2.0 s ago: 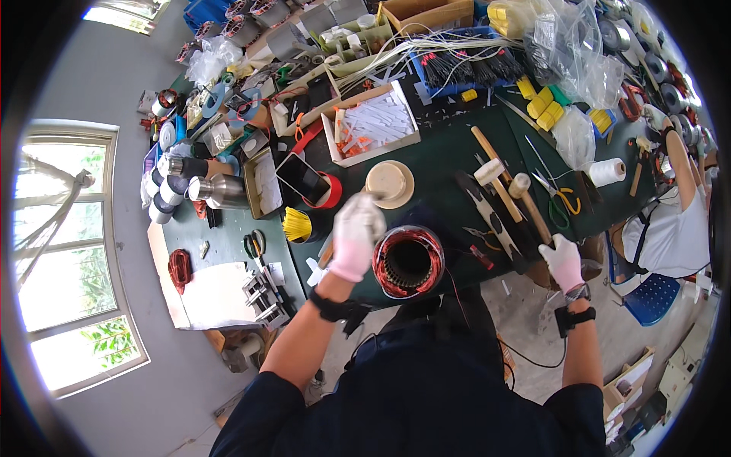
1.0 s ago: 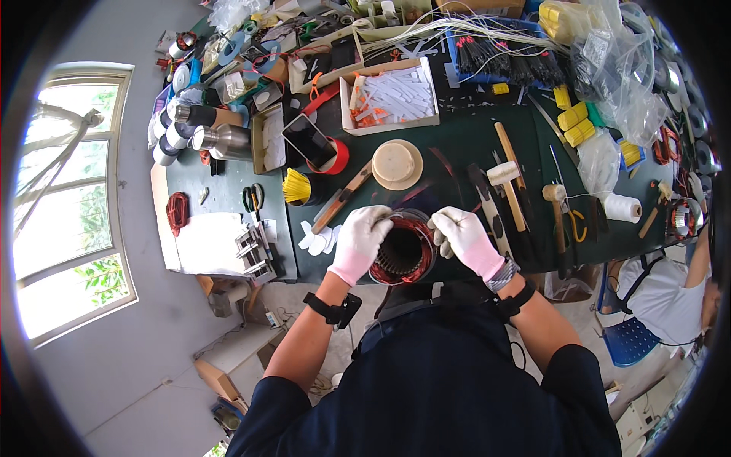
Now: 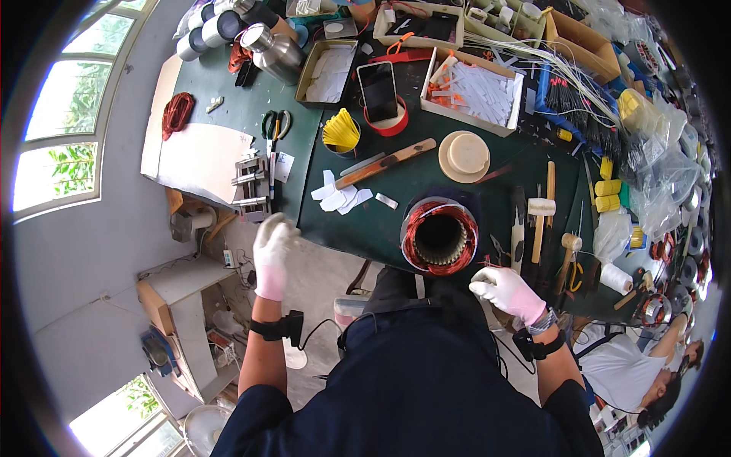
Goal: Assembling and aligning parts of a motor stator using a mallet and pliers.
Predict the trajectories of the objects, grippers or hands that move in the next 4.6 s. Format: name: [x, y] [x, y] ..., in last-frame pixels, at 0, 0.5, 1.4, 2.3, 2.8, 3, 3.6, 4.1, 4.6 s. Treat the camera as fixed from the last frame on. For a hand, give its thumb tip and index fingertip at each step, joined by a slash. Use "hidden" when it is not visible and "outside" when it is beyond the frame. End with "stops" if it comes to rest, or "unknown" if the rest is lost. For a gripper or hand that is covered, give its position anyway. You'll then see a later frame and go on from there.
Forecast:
motor stator with copper windings: [440, 235] [439, 235] [441, 225] [441, 225] [441, 225] [441, 225] [435, 225] [425, 223] [424, 226]
beige stepped shaping cone: [464, 157] [456, 155] [439, 252] [438, 230] [441, 244] [442, 259] [455, 249] [442, 246] [439, 246]
left hand: [278, 223]/[279, 213] [407, 245]/[403, 225] [406, 275]/[395, 278] [465, 292]/[472, 273] [423, 221]/[436, 184] [446, 275]/[478, 261] [456, 268]/[461, 258] [444, 255]/[451, 250] [442, 254]/[451, 250]
right hand: [474, 284]/[476, 286] [464, 170]/[474, 141] [446, 285]/[456, 242] [437, 252]/[450, 233] [486, 261]/[487, 252] [464, 255]/[465, 249] [468, 271]/[475, 259] [464, 265]/[470, 252] [498, 266]/[518, 251]

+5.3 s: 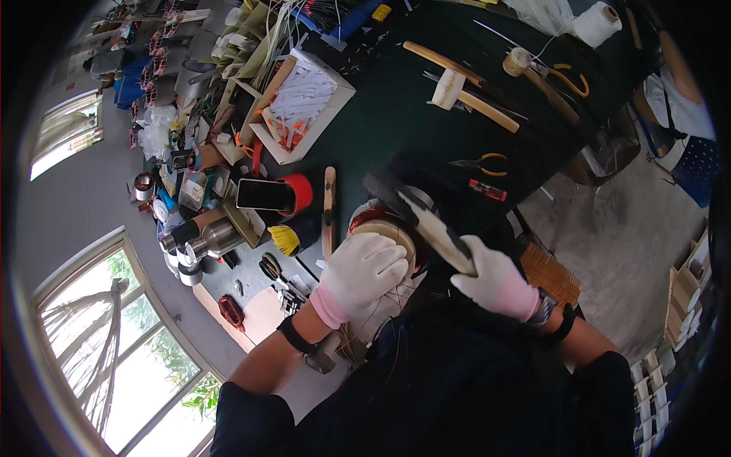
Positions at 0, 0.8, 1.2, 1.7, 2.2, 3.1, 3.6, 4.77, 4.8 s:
motor stator with copper windings: [386, 223] [411, 221] [409, 218] [415, 218] [406, 214] [395, 214] [387, 213] [395, 230] [393, 230]
beige stepped shaping cone: [386, 243] [396, 255] [407, 245] [401, 243] [392, 236] [382, 235] [380, 240] [383, 256] [382, 256]
long black and cream striking bar: [425, 224] [499, 187] [438, 216] [502, 183] [449, 203] [429, 201] [419, 209] [425, 223] [423, 221]
left hand: [400, 280]/[409, 264] [388, 248]/[394, 241] [413, 270]/[418, 259] [401, 264]/[413, 238] [389, 264]/[390, 215] [377, 251]/[377, 228] [386, 263]/[386, 236] [387, 286]/[380, 239] [385, 288]/[381, 239]
right hand: [458, 276]/[461, 242] [475, 250]/[482, 239] [438, 274]/[449, 260] [465, 250]/[474, 241] [466, 255]/[476, 241] [449, 260]/[459, 245] [428, 269]/[440, 255] [439, 272]/[449, 260] [437, 274]/[448, 262]

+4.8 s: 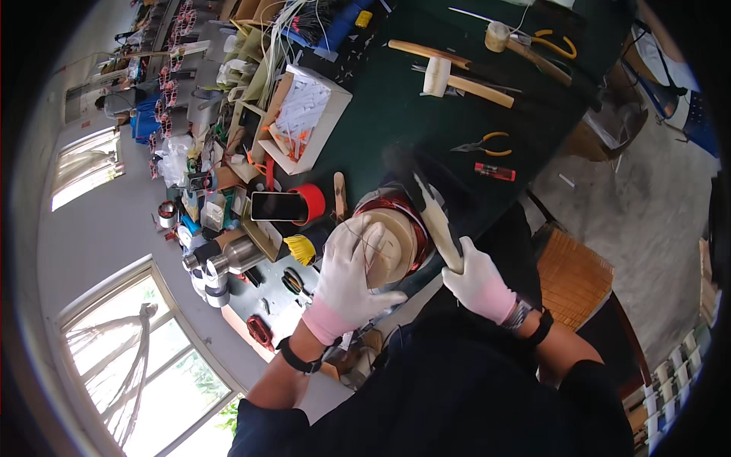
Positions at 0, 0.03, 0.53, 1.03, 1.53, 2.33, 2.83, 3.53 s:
beige stepped shaping cone: [386, 246] [385, 246] [318, 266] [243, 258] [380, 60] [413, 13] stops
long black and cream striking bar: [429, 211] [428, 210] [413, 205] [444, 198] [523, 136] [463, 110] [489, 101] [489, 101]
left hand: [393, 277]/[378, 225] [392, 279]/[379, 225] [320, 296]/[274, 259] [246, 281]/[205, 256] [384, 61]/[365, 30] [198, 207]/[191, 183] [446, 324]/[447, 320] [511, 270]/[512, 264]
right hand: [451, 262]/[461, 249] [449, 265]/[460, 251] [456, 269]/[457, 242] [488, 244]/[492, 229] [561, 184]/[568, 171] [505, 137]/[486, 114] [493, 180]/[495, 175] [529, 178]/[527, 165]

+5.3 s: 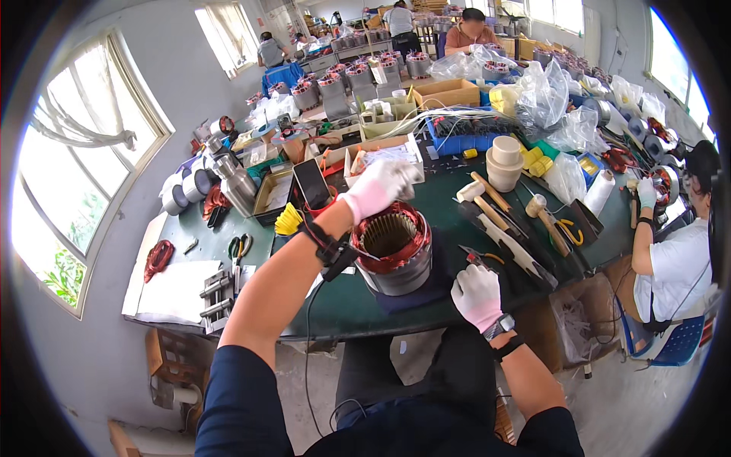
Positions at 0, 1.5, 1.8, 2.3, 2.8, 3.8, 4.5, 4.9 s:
motor stator with copper windings: [393, 248] [393, 248] [393, 248] [392, 244] [399, 243] [403, 244] [409, 242] [402, 252]
yellow-handled needle-nose pliers: [481, 256] [481, 256] [481, 256] [481, 256] [481, 256] [484, 247] [445, 260] hidden
left hand: [414, 170]/[415, 181] [303, 239]/[296, 225] [373, 273]/[358, 236] [387, 275]/[369, 250] [395, 269]/[390, 249] [402, 259]/[400, 242] [404, 252]/[404, 242] [401, 249]/[399, 237]
right hand: [458, 280]/[465, 286] [573, 264]/[575, 261] [515, 290]/[518, 282] [514, 271]/[510, 259] [486, 263]/[493, 259] [482, 258]/[496, 259] [442, 270]/[456, 275] [439, 262]/[450, 246]

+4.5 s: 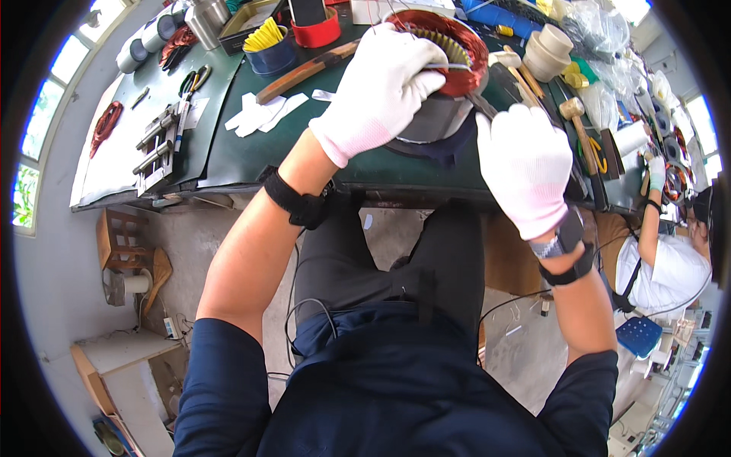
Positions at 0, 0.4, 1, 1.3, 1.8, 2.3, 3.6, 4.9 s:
motor stator with copper windings: [440, 74] [433, 87] [434, 93] [440, 84] [450, 94] [441, 82] [435, 80] [437, 86]
yellow-handled needle-nose pliers: [488, 111] hidden hidden hidden [478, 103] [506, 110] [491, 102] [483, 100]
left hand: [436, 79]/[441, 65] [437, 72]/[435, 56] [450, 77]/[436, 70] [455, 68]/[443, 62] [468, 71]/[452, 68] [441, 87]/[439, 50] [433, 86]/[441, 53] [444, 89]/[436, 69]
right hand: [483, 122]/[501, 134] [485, 107]/[504, 92] [474, 122]/[479, 124] [494, 98]/[500, 87] [479, 120]/[495, 126] [506, 120]/[521, 132] [503, 119]/[513, 126] [483, 118]/[500, 121]

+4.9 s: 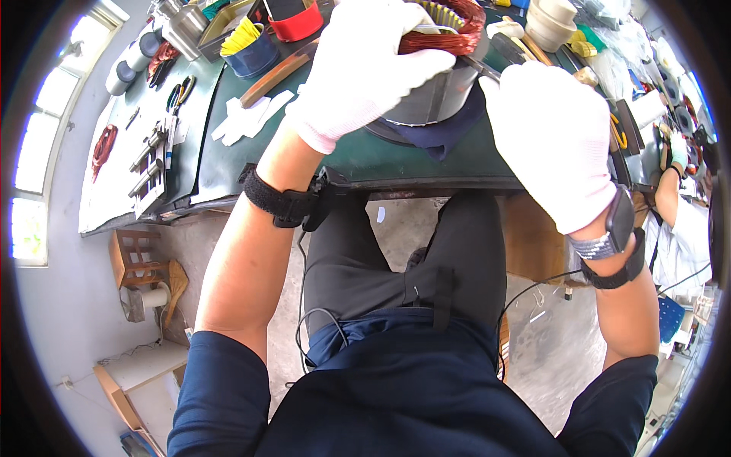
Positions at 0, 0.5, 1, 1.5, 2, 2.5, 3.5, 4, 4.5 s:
motor stator with copper windings: [432, 59] [412, 46] [423, 41] [426, 39] [420, 35] [422, 37] [422, 48] [442, 59] [426, 44]
yellow-handled needle-nose pliers: [489, 71] [524, 105] [490, 146] [534, 113] [492, 63] hidden hidden hidden [496, 62]
left hand: [441, 61]/[428, 40] [372, 1]/outside [437, 56]/[431, 25] [430, 63]/[423, 20] [426, 57]/[399, 25] [434, 44]/[407, 23] [419, 2]/[406, 20] outside/[427, 18] [423, 8]/[404, 22]
right hand: [491, 92]/[512, 94] [534, 124]/[543, 123] [500, 152]/[509, 152] [538, 126]/[556, 140] [499, 82]/[518, 88] [477, 20]/[502, 21] [498, 56]/[503, 41] [484, 52]/[496, 47] [508, 72]/[528, 71]

